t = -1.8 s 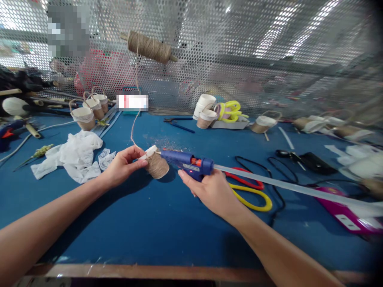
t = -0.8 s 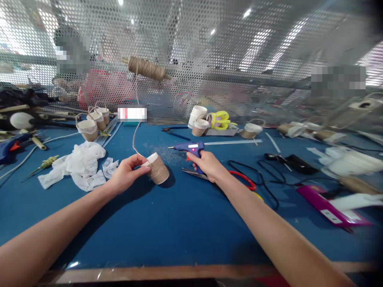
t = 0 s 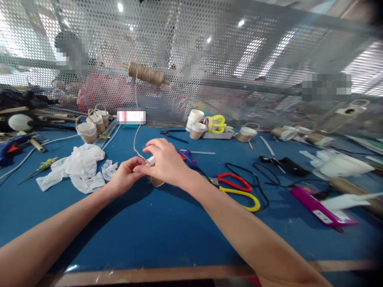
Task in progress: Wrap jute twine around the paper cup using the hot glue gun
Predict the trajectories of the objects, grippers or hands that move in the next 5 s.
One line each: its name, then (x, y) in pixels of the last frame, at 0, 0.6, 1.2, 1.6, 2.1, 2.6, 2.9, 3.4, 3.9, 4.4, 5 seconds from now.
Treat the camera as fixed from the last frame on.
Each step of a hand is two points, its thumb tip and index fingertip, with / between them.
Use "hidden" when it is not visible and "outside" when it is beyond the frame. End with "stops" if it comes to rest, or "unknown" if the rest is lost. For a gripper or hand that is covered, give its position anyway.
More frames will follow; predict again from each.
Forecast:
twine-wrapped paper cup: (156, 175) (162, 183) (167, 190) (168, 191) (169, 189) (167, 194) (167, 194) (169, 198) (187, 268) (175, 207) (166, 186)
jute twine strand: (136, 140) (165, 131) (168, 134) (167, 134) (165, 134) (157, 137) (152, 134) (149, 127) (154, 158) (145, 145) (150, 147)
left hand: (151, 170)/(146, 170) (158, 178)/(152, 177) (160, 183)/(154, 181) (159, 184)/(154, 182) (161, 192)/(160, 184) (163, 182)/(159, 188) (163, 186)/(157, 192) (165, 191)/(159, 195) (184, 258)/(175, 252) (172, 198)/(161, 200) (160, 183)/(155, 188)
right hand: (141, 163)/(145, 154) (169, 158)/(172, 164) (173, 168)/(175, 173) (171, 168)/(173, 172) (171, 167)/(169, 170) (163, 177)/(165, 179) (159, 161)/(159, 163) (147, 121)/(143, 125) (170, 216)/(167, 230) (150, 160)/(144, 158) (181, 156)/(180, 155)

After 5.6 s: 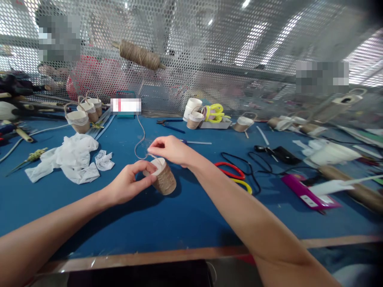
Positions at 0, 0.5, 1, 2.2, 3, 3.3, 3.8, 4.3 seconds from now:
twine-wrapped paper cup: (163, 177) (162, 176) (163, 175) (159, 168) stops
blue hot glue gun: (183, 142) (179, 144) (197, 144) (191, 169) (193, 168) (195, 167) (192, 171) (191, 172)
left hand: (156, 176)/(153, 181) (155, 173)/(151, 179) (154, 172)/(151, 177) (152, 166)/(152, 171) stops
right hand: (151, 150)/(151, 153) (179, 149)/(180, 147) (187, 154)/(186, 156) (184, 179)/(180, 180) (187, 178)/(182, 178) (187, 180)/(182, 178) (187, 182)/(182, 181) (188, 183)/(181, 182)

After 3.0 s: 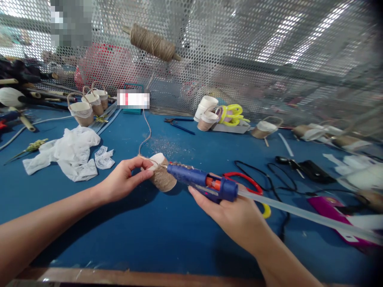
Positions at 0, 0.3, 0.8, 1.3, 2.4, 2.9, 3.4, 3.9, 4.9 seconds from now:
blue hot glue gun: (204, 182) (207, 181) (202, 185) (201, 185) (208, 180) (208, 176) (208, 177) (205, 182) (208, 175)
right hand: (194, 190)/(187, 189) (194, 192)/(188, 189) (193, 194)/(187, 192) (195, 195)/(185, 193) (200, 191)/(192, 187) (202, 187)/(189, 187) (195, 186)/(188, 185) (198, 190)/(189, 192) (196, 181)/(199, 195)

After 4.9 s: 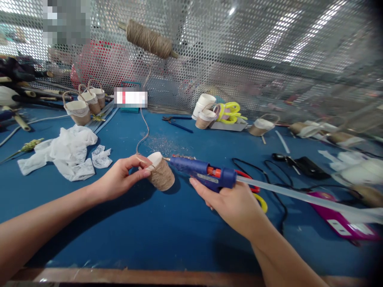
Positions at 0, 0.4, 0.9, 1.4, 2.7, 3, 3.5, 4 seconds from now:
blue hot glue gun: (205, 172) (205, 172) (205, 173) (205, 174) (203, 175) (203, 171) (203, 153) (192, 144)
right hand: (194, 178)/(197, 193) (194, 178)/(195, 190) (192, 180)/(207, 202) (192, 181)/(198, 194) (190, 182)/(193, 190) (191, 178)/(204, 198) (193, 160)/(194, 164) (190, 144)/(192, 144)

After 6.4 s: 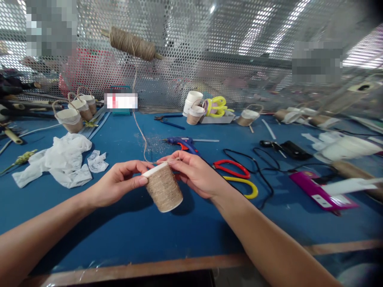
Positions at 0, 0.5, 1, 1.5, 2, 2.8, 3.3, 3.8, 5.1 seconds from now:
twine-wrapped paper cup: (163, 188) (156, 189) (156, 191) (155, 191) (155, 191) (157, 193) (159, 196) (165, 225) (159, 179)
blue hot glue gun: (183, 143) (183, 143) (183, 143) (183, 143) (183, 143) (183, 143) (183, 143) (183, 143) (198, 153)
jute twine strand: (142, 133) (139, 134) (139, 135) (140, 134) (138, 132) (132, 124) (144, 125) (152, 136) (127, 137)
left hand: (149, 179)/(147, 183) (154, 182)/(150, 184) (156, 185)/(150, 188) (154, 186)/(149, 188) (152, 178)/(149, 185) (154, 182)/(150, 184) (156, 187)/(153, 193) (163, 212)/(156, 218) (150, 174)/(147, 179)
right hand: (167, 159)/(171, 164) (161, 165)/(164, 169) (161, 165)/(164, 170) (159, 167)/(163, 172) (157, 169)/(163, 175) (125, 157)/(114, 148) (149, 143)/(152, 157) (150, 111)/(146, 114) (186, 166)/(184, 167)

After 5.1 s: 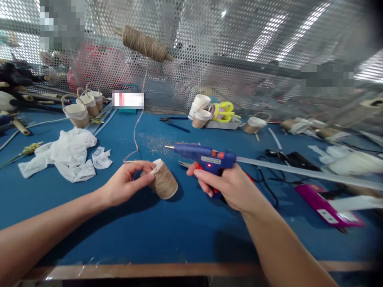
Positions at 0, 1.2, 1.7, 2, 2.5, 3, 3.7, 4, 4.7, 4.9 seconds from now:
twine-wrapped paper cup: (163, 180) (159, 169) stops
blue hot glue gun: (206, 158) (196, 176) (195, 177) (198, 174) (195, 176) (198, 173) (199, 172) (199, 174) stops
right hand: (192, 169)/(189, 170) (186, 183)/(187, 192) (185, 183)/(188, 184) (187, 181)/(192, 190) (186, 186)/(187, 193) (186, 181)/(189, 188) (187, 179)/(193, 191) (186, 178)/(187, 180) (191, 185)/(185, 192) (199, 187)/(184, 191)

